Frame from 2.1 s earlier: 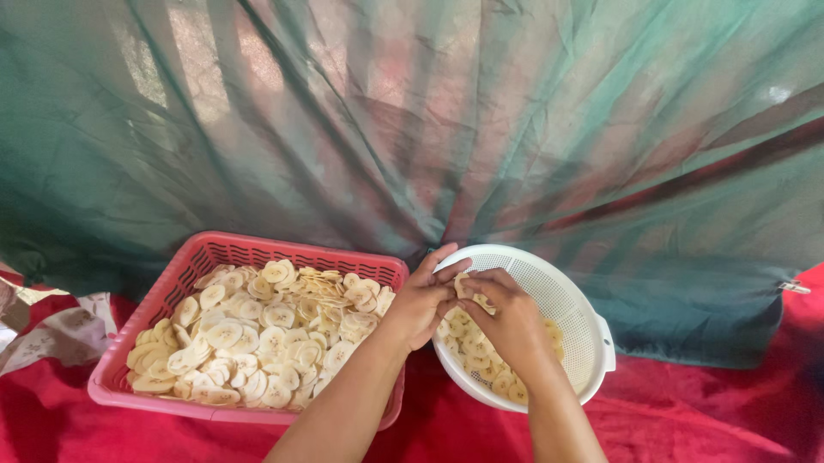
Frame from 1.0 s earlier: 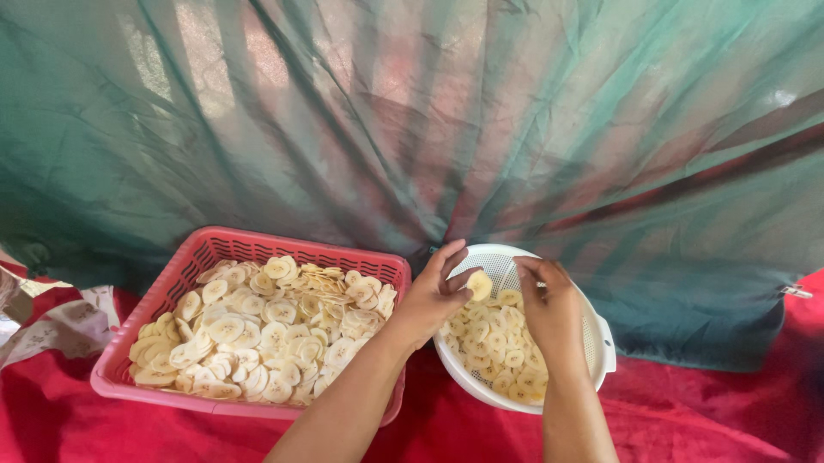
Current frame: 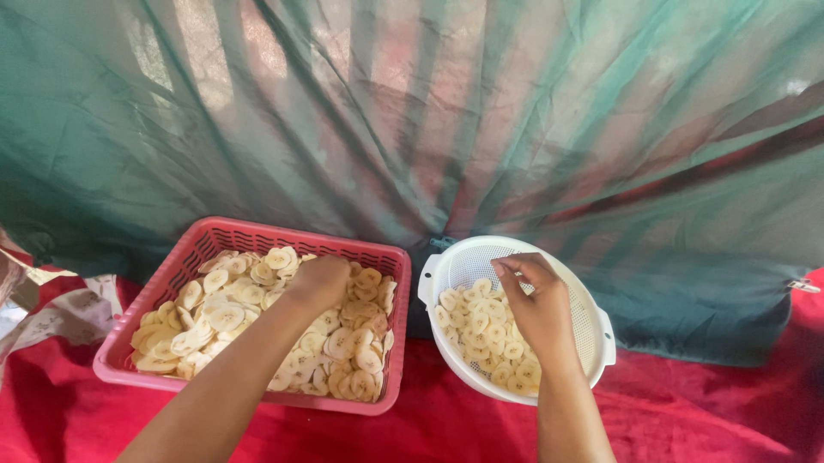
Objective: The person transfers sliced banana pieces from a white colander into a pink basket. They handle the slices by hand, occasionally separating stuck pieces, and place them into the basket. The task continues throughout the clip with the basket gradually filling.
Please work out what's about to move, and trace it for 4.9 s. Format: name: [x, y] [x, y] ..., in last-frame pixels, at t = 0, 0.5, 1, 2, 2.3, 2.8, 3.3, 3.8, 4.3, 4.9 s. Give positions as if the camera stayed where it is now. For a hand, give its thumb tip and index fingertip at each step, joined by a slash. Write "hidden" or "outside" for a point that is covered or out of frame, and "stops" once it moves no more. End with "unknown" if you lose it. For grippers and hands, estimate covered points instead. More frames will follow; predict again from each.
stack of banana slices: hidden [436, 297] [448, 292] [449, 293] [449, 292] [449, 294] [449, 292] [449, 290] [452, 293] [447, 286]
left hand: [336, 284]/[343, 277] [435, 272]/[448, 269] [435, 296]/[458, 271] [443, 287]/[457, 274] [440, 295]/[457, 271] [448, 287]/[458, 275] [441, 284]/[455, 271] [448, 293]/[456, 272] [443, 294]/[458, 270] [434, 285]/[449, 265]
right hand: [496, 268]/[498, 260] [451, 299]/[440, 273] [476, 276]/[471, 265] [469, 291]/[461, 269] [500, 274]/[497, 259] [469, 291]/[459, 271] [463, 300]/[464, 279] [457, 302]/[453, 276] [498, 285]/[501, 256] [461, 294]/[458, 282]

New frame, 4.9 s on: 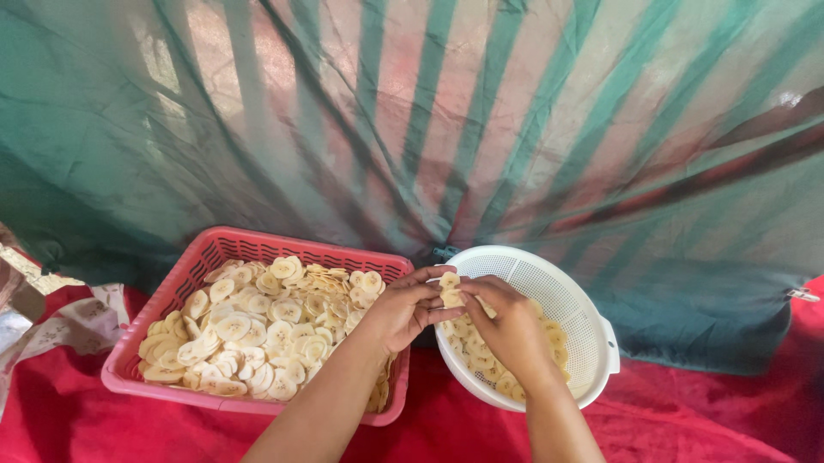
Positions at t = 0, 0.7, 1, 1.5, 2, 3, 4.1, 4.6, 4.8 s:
stack of banana slices: [451, 291] [463, 302] [462, 302] [455, 298] hidden hidden hidden hidden hidden
large clump of banana slices: hidden hidden hidden hidden hidden [338, 263] [444, 277] [450, 292] [454, 297]
left hand: [437, 289]/[452, 270] [457, 320]/[472, 281] [456, 314]/[467, 266] [445, 304]/[449, 252] [322, 268]/[340, 253] [332, 275]/[341, 257] [432, 269]/[448, 263] [438, 274]/[455, 278] [439, 278]/[460, 282]
right hand: [464, 299]/[462, 286] [474, 299]/[463, 279] [499, 279]/[492, 262] [466, 300]/[458, 284] [491, 277]/[493, 269] [489, 281]/[485, 268] [493, 275]/[500, 270] [463, 299]/[457, 284] [471, 292]/[466, 279]

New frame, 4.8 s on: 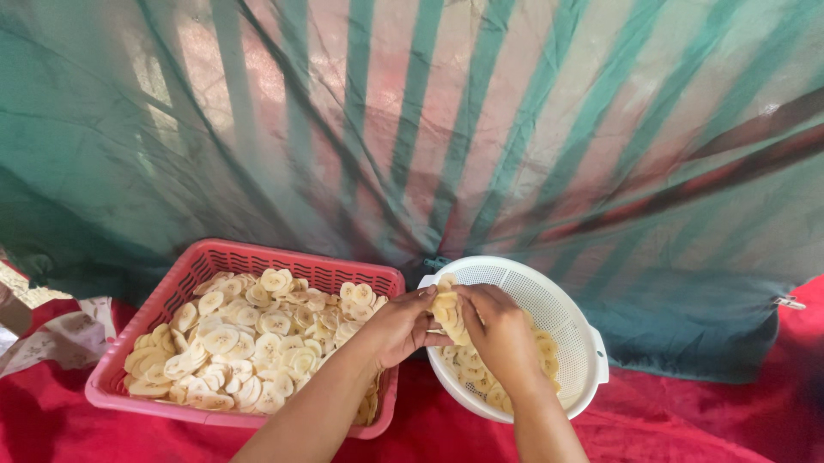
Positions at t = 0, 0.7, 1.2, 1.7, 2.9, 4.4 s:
large clump of banana slices: [447, 309] [445, 316] [450, 310] [458, 330] [441, 307] [416, 274]
left hand: [432, 289]/[454, 293] [442, 306]/[455, 294] [439, 302]/[456, 291] [450, 312]/[463, 306] [434, 291]/[445, 287] [388, 254]/[422, 256]
right hand: [463, 303]/[458, 290] [453, 312]/[448, 289] [491, 291]/[486, 276] [466, 298]/[464, 288] [503, 278]/[512, 281] [406, 366]/[396, 357]

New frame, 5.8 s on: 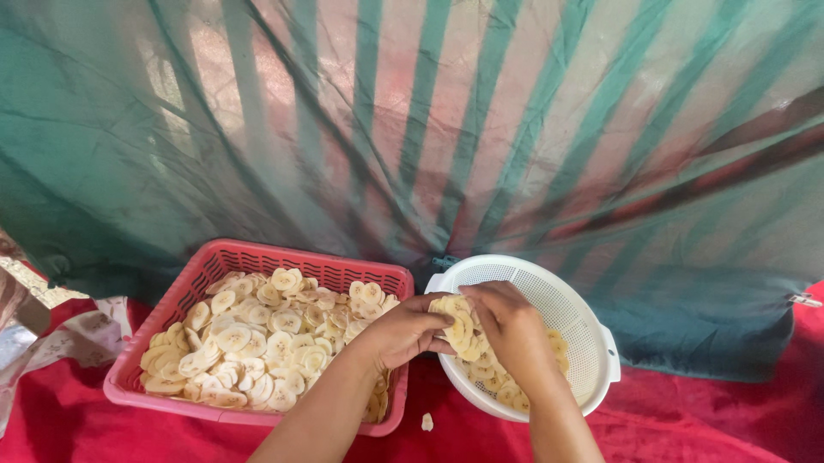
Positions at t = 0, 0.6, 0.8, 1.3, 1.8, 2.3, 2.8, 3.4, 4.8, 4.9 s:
large clump of banana slices: [458, 323] [443, 293] [446, 296] [447, 301] [441, 295] [446, 301] [450, 310] [447, 309] [452, 317] [452, 317]
left hand: [449, 320]/[466, 303] [434, 289]/[449, 281] [435, 292]/[448, 281] [435, 292]/[448, 281] [440, 308]/[449, 279] [445, 303]/[451, 283] [452, 310]/[461, 294] [448, 320]/[462, 292] [455, 317]/[461, 299] [454, 317]/[460, 300]
right hand: [475, 303]/[465, 286] [447, 321]/[453, 297] [452, 311]/[453, 296] [462, 303]/[462, 294] [463, 310]/[464, 287] [500, 289]/[495, 268] [471, 304]/[466, 286] [455, 313]/[452, 293] [469, 304]/[468, 293] [469, 307]/[470, 298]

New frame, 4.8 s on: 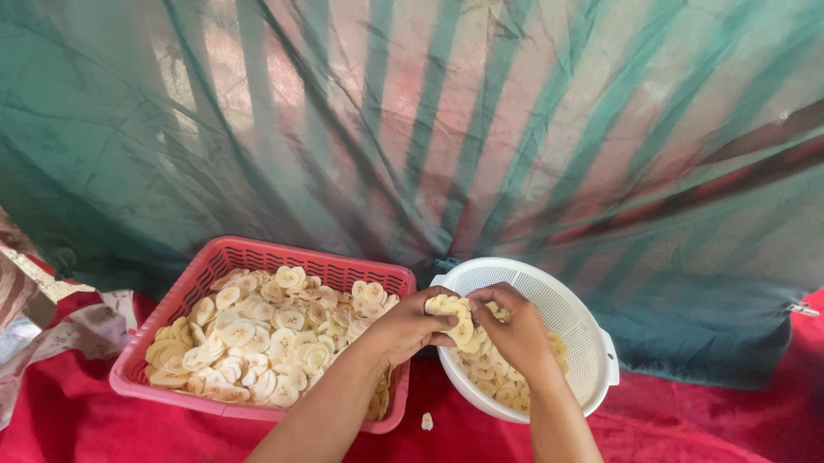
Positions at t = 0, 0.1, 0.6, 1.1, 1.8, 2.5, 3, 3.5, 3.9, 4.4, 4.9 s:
large clump of banana slices: [455, 319] [454, 319] [442, 300] [443, 298] [445, 300] [450, 315] [452, 313] [448, 311] [449, 317] [458, 332] [443, 300]
left hand: [457, 319]/[463, 302] [456, 319]/[462, 302] [436, 295]/[447, 281] [445, 308]/[449, 282] [451, 307]/[450, 281] [462, 314]/[462, 304] [461, 311]/[458, 290] [454, 301]/[453, 288] [454, 318]/[464, 302] [459, 336]/[474, 310] [437, 309]/[449, 278]
right hand: [472, 306]/[471, 296] [471, 309]/[472, 300] [489, 294]/[492, 281] [471, 304]/[469, 293] [471, 304]/[471, 287] [462, 308]/[463, 290] [472, 296]/[476, 302] [493, 286]/[494, 296] [516, 282]/[526, 283] [464, 312]/[464, 301] [458, 322]/[454, 296]

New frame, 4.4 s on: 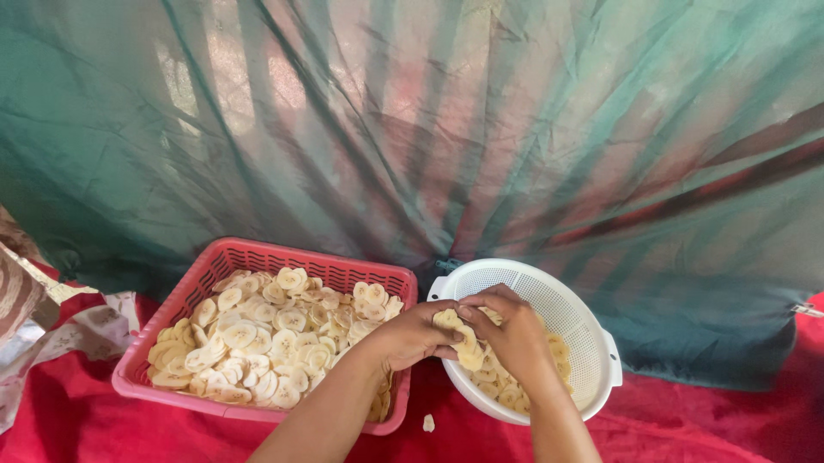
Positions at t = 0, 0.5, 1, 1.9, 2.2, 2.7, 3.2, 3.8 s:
large clump of banana slices: [458, 334] [443, 302] [447, 304] [432, 296] [433, 298] [438, 297] stops
left hand: [460, 339]/[475, 313] [438, 311]/[450, 280] [448, 313]/[453, 280] [450, 308]/[449, 280] [448, 311]/[449, 283] [446, 306]/[447, 276] [453, 307]/[454, 282] [451, 307]/[457, 287]
right hand: [465, 314]/[465, 304] [459, 324]/[455, 299] [473, 304]/[472, 292] [462, 317]/[453, 297] [461, 320]/[455, 296] [477, 307]/[474, 288] [463, 315]/[472, 304] [461, 321]/[467, 311]

